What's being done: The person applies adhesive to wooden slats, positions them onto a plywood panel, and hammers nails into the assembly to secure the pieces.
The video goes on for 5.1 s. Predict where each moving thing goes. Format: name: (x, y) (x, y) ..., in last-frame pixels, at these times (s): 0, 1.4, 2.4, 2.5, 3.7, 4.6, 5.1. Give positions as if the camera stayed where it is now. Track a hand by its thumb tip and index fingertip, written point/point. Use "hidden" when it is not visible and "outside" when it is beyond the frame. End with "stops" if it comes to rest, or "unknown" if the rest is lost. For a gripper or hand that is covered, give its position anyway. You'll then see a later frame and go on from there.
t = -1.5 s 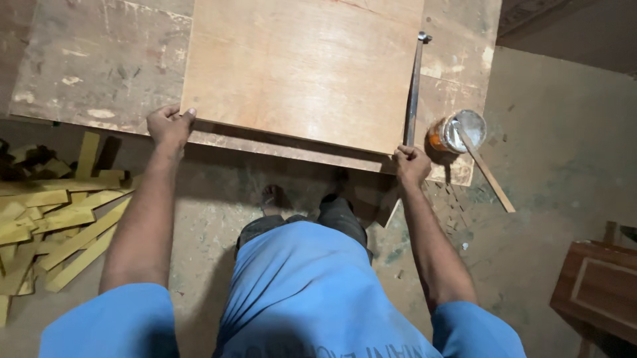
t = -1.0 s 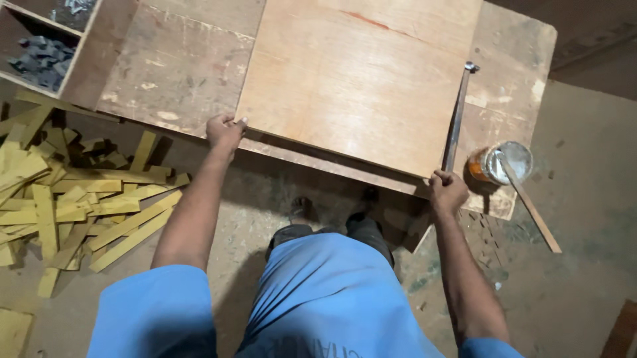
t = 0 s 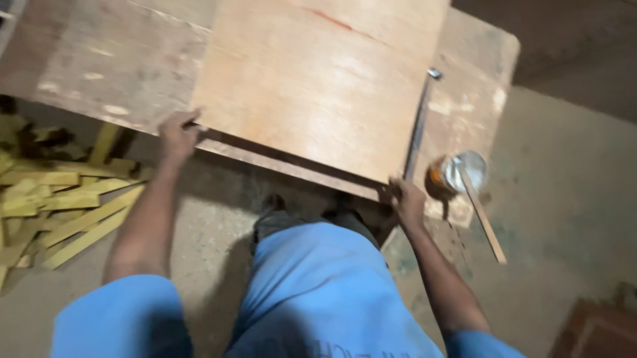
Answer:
wooden-handled hammer: (420, 121) (438, 192) (388, 234) (386, 230) (387, 219) (393, 247) (382, 244)
small metal nail: hidden (333, 144) (380, 181) (380, 181) (379, 180) (382, 196) (382, 196)
left hand: (205, 128)/(200, 110) (330, 143)/(339, 141) (371, 177)/(376, 177) (372, 178)/(376, 178) (373, 180)/(375, 177) (367, 185)/(379, 178) (352, 190)/(375, 176)
right hand: (394, 192)/(393, 178) (375, 229)/(382, 235) (344, 265)/(342, 271) (344, 263)/(341, 271) (344, 258)/(345, 259) (346, 277)/(333, 274) (342, 270)/(331, 272)

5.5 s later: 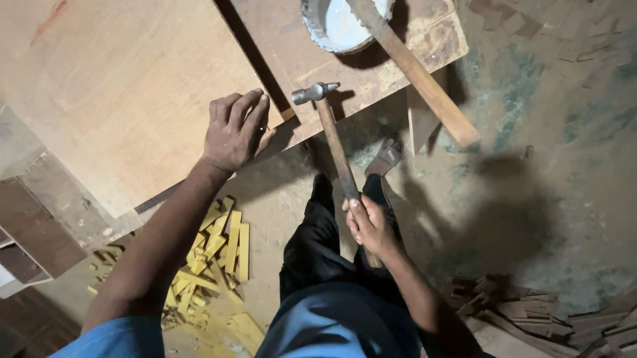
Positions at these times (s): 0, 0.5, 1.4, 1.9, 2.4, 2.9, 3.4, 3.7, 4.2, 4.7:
wooden-handled hammer: (338, 159) (336, 162) (333, 168) (337, 153) (332, 140) (336, 138) (345, 154) (335, 165) (333, 161) (359, 157)
right hand: (354, 203)/(346, 211) (348, 206)/(341, 216) (350, 207)/(344, 218) (356, 190)/(350, 203) (362, 180)/(364, 194) (367, 177)/(375, 194) (362, 201)/(356, 212) (352, 207)/(347, 219) (352, 206)/(347, 217) (384, 176)/(394, 158)

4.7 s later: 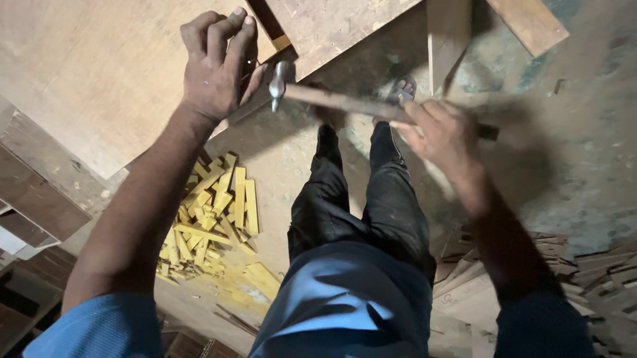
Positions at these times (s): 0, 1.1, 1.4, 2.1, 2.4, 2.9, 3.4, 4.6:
wooden-handled hammer: (366, 106) (361, 106) (361, 117) (347, 100) (344, 113) (337, 120) (350, 122) (352, 89)
left hand: (259, 70)/(244, 22) (260, 72)/(248, 24) (267, 73)/(224, 7) (265, 68)/(242, 8) (265, 66)/(248, 16) (262, 75)/(245, 35) (258, 72)/(238, 32) (271, 56)/outside
right hand: (395, 127)/(406, 105) (397, 134)/(405, 113) (370, 172)/(375, 164) (359, 155)/(346, 159) (353, 153)/(343, 161) (352, 160)/(345, 165) (376, 143)/(384, 137) (369, 155)/(375, 151)

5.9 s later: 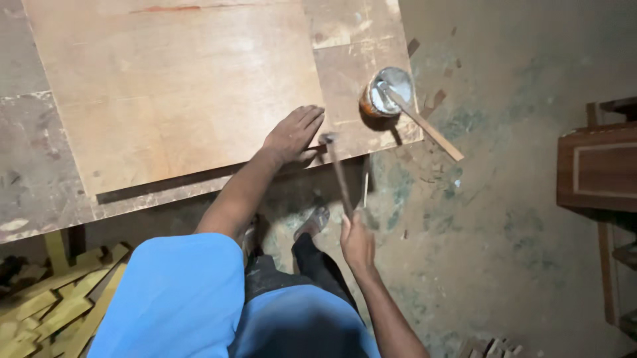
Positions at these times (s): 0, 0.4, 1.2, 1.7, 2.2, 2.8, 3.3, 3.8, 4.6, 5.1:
wooden-handled hammer: (340, 179) (346, 183) (351, 177) (335, 170) (285, 181) (250, 207) (302, 210) (305, 223) (287, 193) (286, 189)
small metal nail: hidden hidden hidden hidden hidden hidden (248, 149) (273, 139) stops
left hand: (313, 152)/(321, 114) (313, 153)/(323, 110) (288, 170)/(298, 134) (274, 154)/(268, 135) (53, 174)/(48, 177) outside (232, 153)/(235, 151) (268, 140)/(269, 139) stops
right hand: (354, 219)/(357, 224) (350, 223)/(358, 218) (351, 215)/(357, 217) (343, 208)/(352, 206) (286, 219)/(298, 221) (255, 244)/(264, 244) (280, 254)/(284, 245) (290, 264)/(289, 267) (281, 234)/(284, 237) (282, 231)/(286, 232)

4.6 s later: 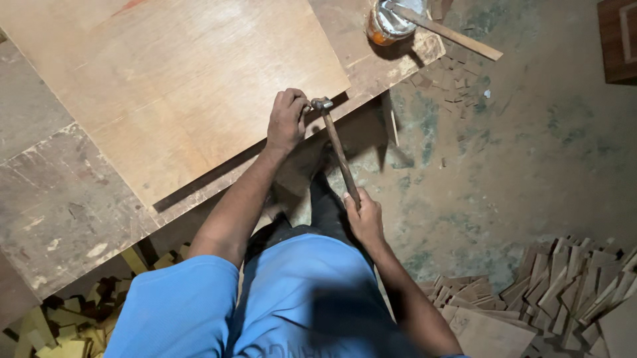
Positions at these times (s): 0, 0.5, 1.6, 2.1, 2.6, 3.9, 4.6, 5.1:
wooden-handled hammer: (339, 153) (338, 149) (345, 173) (347, 188) (342, 196) (346, 188) (335, 189) (342, 185)
square plywood panel: (167, 48) (167, 48) (167, 48) (167, 48) (181, 55) (200, 59) stops
left hand: (306, 108)/(307, 104) (304, 108)/(307, 105) (291, 113)/(294, 95) (227, 155)/(209, 134) (176, 190)/(134, 177) (309, 123)/(311, 113) stops
right hand: (347, 194)/(350, 196) (347, 190)/(349, 191) (350, 191)/(339, 201) (350, 192)/(336, 199) (344, 199)/(333, 207) stops

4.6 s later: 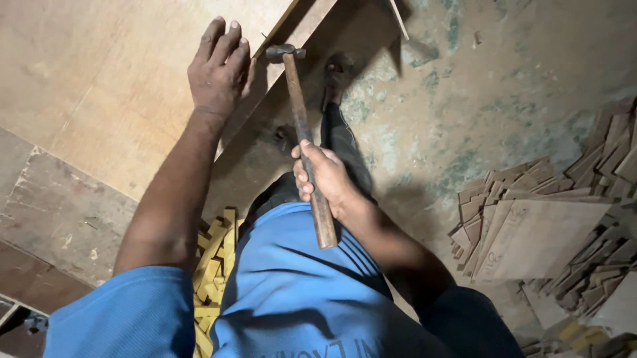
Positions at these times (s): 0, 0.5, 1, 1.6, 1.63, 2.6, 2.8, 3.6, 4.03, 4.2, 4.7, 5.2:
wooden-handled hammer: (303, 131) (308, 124) (298, 70) (442, 187) (382, 119) (323, 55) (326, 70) (329, 98) (300, 70) (302, 69) (327, 78) (300, 93)
small metal nail: hidden hidden hidden hidden hidden hidden hidden hidden (126, 128) (173, 89) (207, 53) (205, 54)
left hand: (245, 60)/(244, 42) (244, 54)/(239, 37) (239, 57)/(230, 36) (237, 55)/(228, 34) (237, 55)/(228, 33) (245, 56)/(231, 42) (179, 102)/(146, 86) (82, 203)/(69, 201) (135, 117)/(123, 109) (181, 89)/(174, 80) (208, 53)/(203, 45) (208, 53)/(200, 43)
right hand: (307, 140)/(297, 155) (310, 142)/(302, 154) (319, 135)/(325, 131) (336, 147)/(337, 140) (328, 148)/(330, 141) (336, 124)/(346, 115) (337, 129)/(343, 133) (341, 143)/(349, 149) (326, 129)/(334, 119) (325, 132)/(333, 123) (339, 145)/(348, 148) (325, 148)/(336, 149)

